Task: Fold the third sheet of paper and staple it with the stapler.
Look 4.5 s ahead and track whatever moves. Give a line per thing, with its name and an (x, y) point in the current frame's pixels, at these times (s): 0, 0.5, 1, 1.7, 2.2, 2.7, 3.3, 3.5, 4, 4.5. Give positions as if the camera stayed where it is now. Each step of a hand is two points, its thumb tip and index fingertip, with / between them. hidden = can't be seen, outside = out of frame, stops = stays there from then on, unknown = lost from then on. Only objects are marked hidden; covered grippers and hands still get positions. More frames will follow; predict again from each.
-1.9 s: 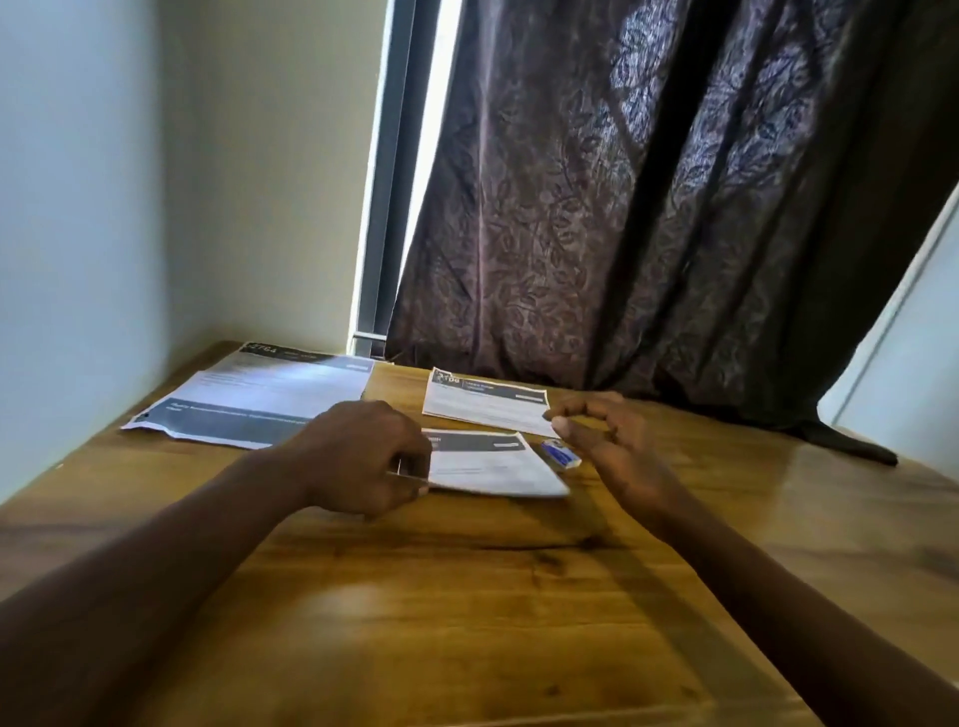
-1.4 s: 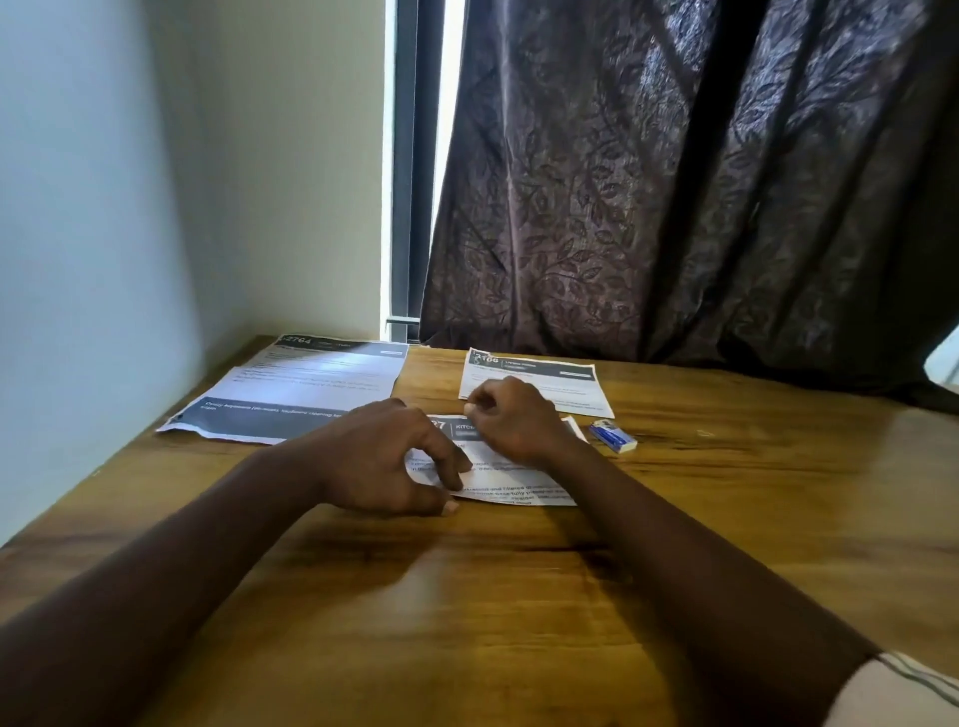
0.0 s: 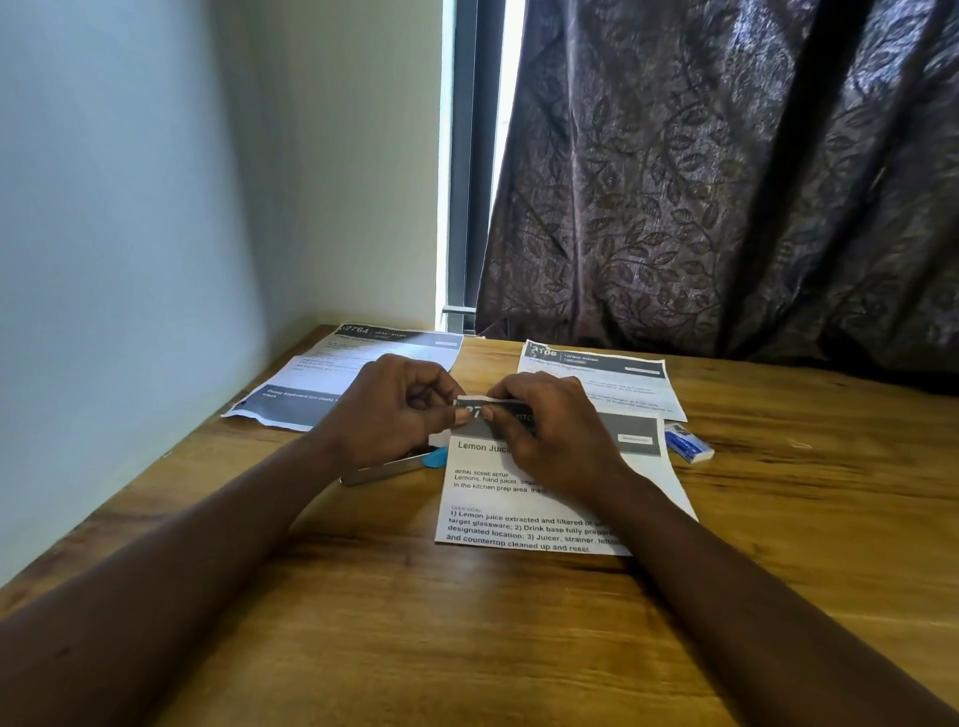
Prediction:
printed paper sheet numbered 2727: (560, 474) (558, 478) (562, 483) (564, 483) (564, 481) (556, 488) (562, 492) (556, 488) (574, 491) (561, 489)
left hand: (462, 412)/(451, 411) (456, 424)/(460, 406) (457, 417)/(465, 394) (511, 511)/(502, 458) (518, 520)/(499, 463) (514, 517)/(503, 460) (513, 520)/(505, 463) (519, 521)/(504, 463) (566, 534)/(502, 477) (490, 534)/(496, 473)
right hand: (483, 405)/(487, 405) (481, 404)/(481, 407) (479, 420)/(477, 416) (488, 425)/(485, 419) (491, 423)/(489, 413) (535, 510)/(557, 439) (579, 462)/(576, 424) (505, 446)/(510, 425) stops

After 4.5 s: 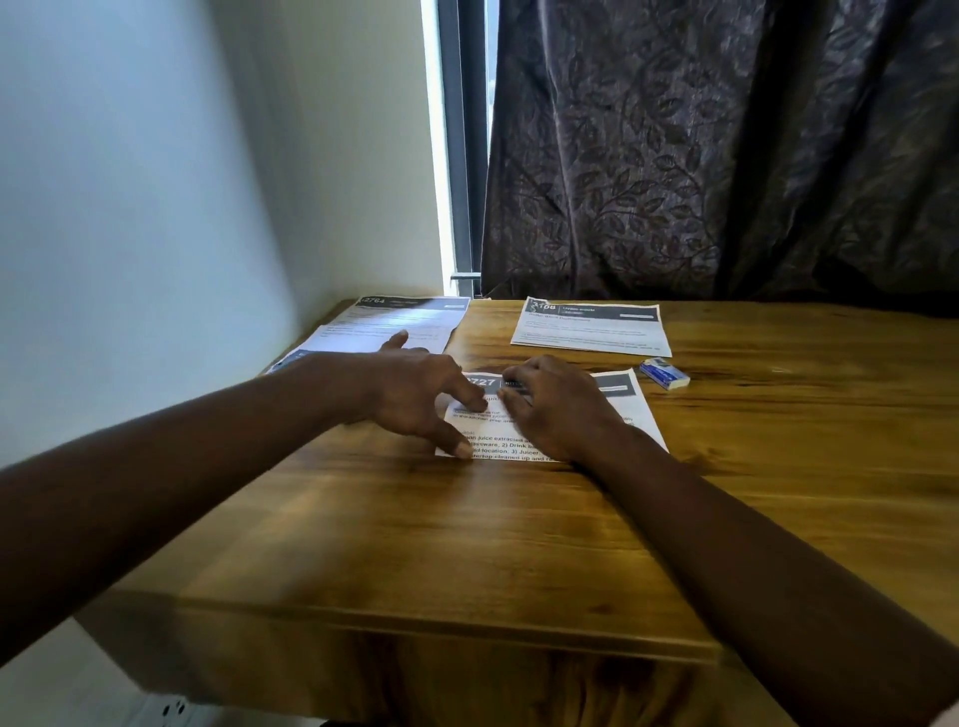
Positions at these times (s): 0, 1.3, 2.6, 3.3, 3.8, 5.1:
gray stapler with blue tip: hidden (368, 365) (399, 378) (418, 395) (418, 392) (397, 391)
left hand: (478, 445)/(488, 403) (403, 377)/(404, 357) (413, 386)/(411, 367) (433, 406)/(435, 381) (427, 388)/(430, 355) (416, 388)/(418, 348)
right hand: (500, 387)/(504, 370) (463, 375)/(471, 369) (463, 365)/(478, 349) (452, 373)/(449, 361) (455, 371)/(449, 361) (474, 355)/(477, 360)

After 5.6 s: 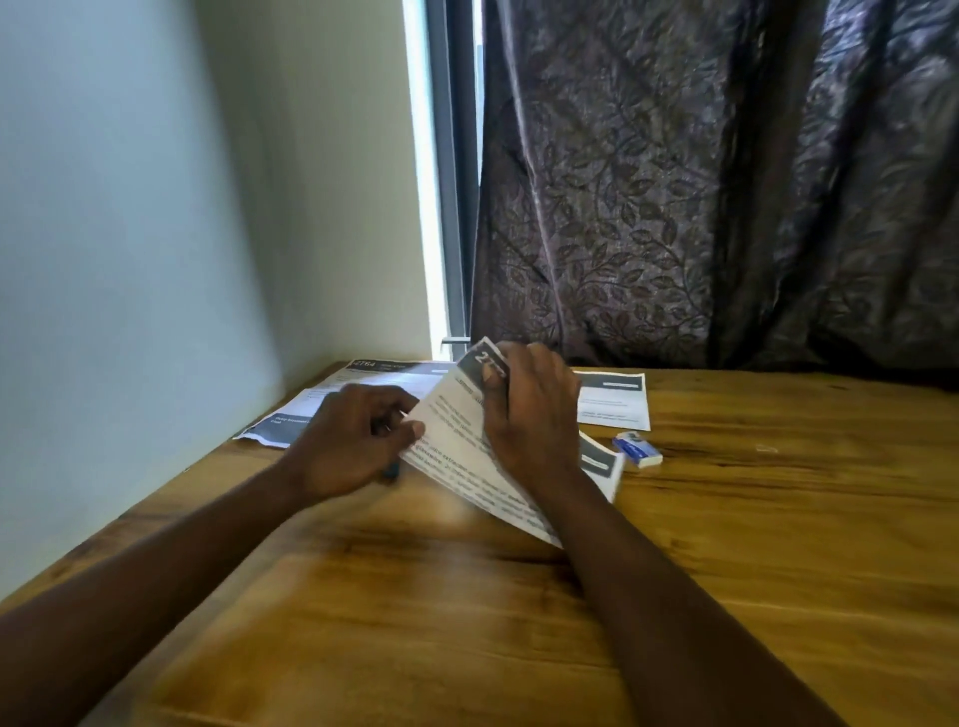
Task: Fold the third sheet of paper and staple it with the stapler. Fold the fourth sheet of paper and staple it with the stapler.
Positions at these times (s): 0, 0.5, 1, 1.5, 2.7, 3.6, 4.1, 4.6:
printed paper sheet numbered 2727: (515, 447) (565, 335) (536, 389) (538, 391) (480, 377) stops
printed paper sheet numbered 2764: (352, 390) (352, 390) (352, 390) (352, 390) (361, 401) (368, 373) (387, 365) (448, 337)
left hand: (421, 427)/(427, 430) (479, 346)/(483, 346) (505, 404)/(501, 377) (509, 410)/(498, 397) (343, 403)/(305, 384) (291, 305)/(289, 272) (319, 317)/(317, 304) (374, 378)/(373, 372)
right hand: (495, 363)/(495, 360) (625, 371)/(627, 349) (607, 403)/(627, 375) (601, 418)/(619, 412) (434, 450)/(450, 419) (444, 426)/(478, 348) (514, 362)/(490, 362) (598, 334)/(574, 353)

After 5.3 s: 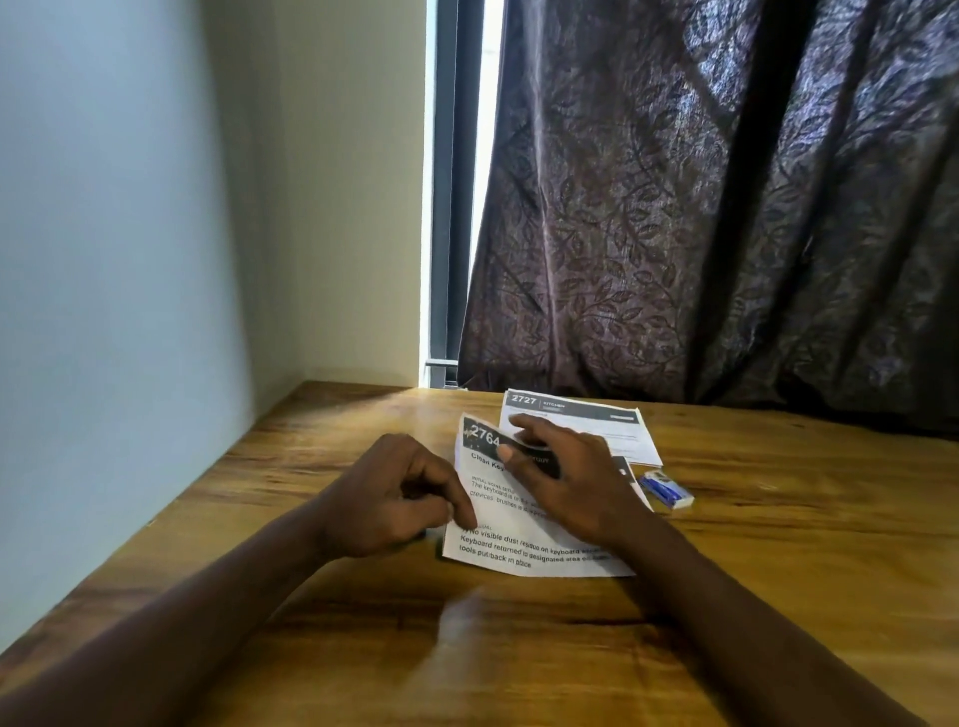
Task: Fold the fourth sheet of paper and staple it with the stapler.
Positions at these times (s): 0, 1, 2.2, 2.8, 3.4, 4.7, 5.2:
printed paper sheet numbered 2764: (545, 502) (557, 551) (545, 555) (541, 561) (552, 579) (584, 388) (585, 424)
gray stapler with blue tip: hidden (409, 488) (433, 495) (431, 495) (404, 475) (442, 475) (442, 475)
left hand: (455, 500)/(478, 521) (429, 498)/(412, 495) (460, 496)/(444, 507) (459, 498)/(441, 499) (425, 481)/(422, 464) (504, 388)/(502, 388) (525, 434)/(514, 420)
right hand: (502, 447)/(505, 419) (490, 469)/(501, 470) (472, 482)/(465, 472) (465, 509)/(459, 474) (479, 483)/(479, 487) (671, 418)/(665, 403) (651, 444)/(650, 448)

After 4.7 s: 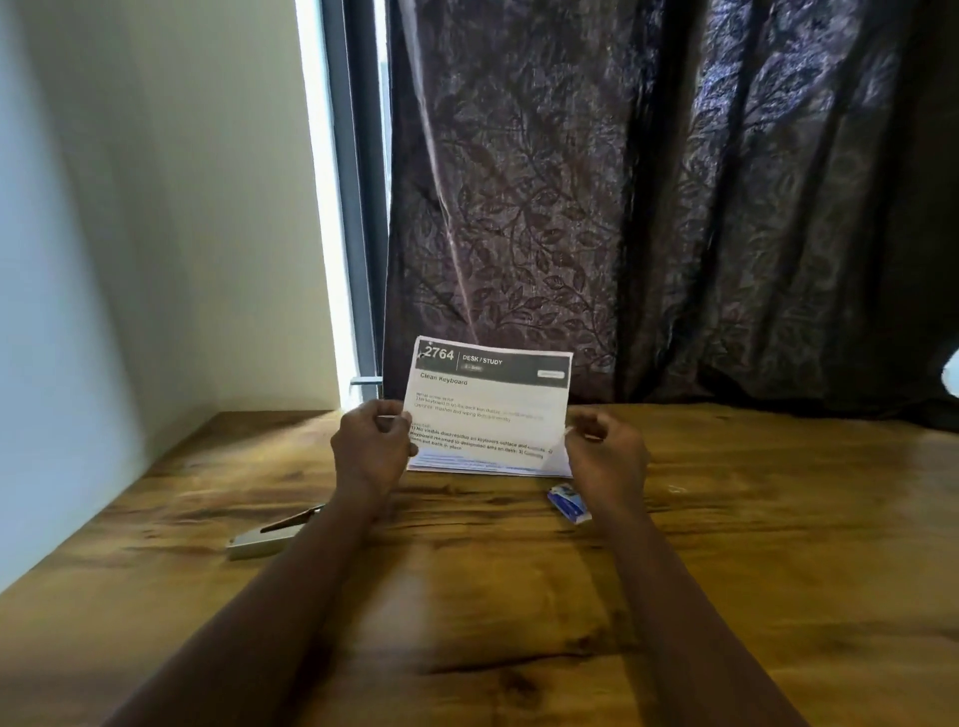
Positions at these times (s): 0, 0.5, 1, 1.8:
printed paper sheet numbered 2764: (489, 405) (497, 439) stops
gray stapler with blue tip: (279, 534) (279, 534) (279, 534) (469, 503)
left hand: (405, 411)/(404, 411) (434, 456)/(426, 440) (344, 522)/(331, 474) (498, 487)/(458, 475)
right hand: (576, 429)/(569, 414) (564, 454)/(564, 458) (548, 458)/(576, 473) (555, 519)/(584, 489)

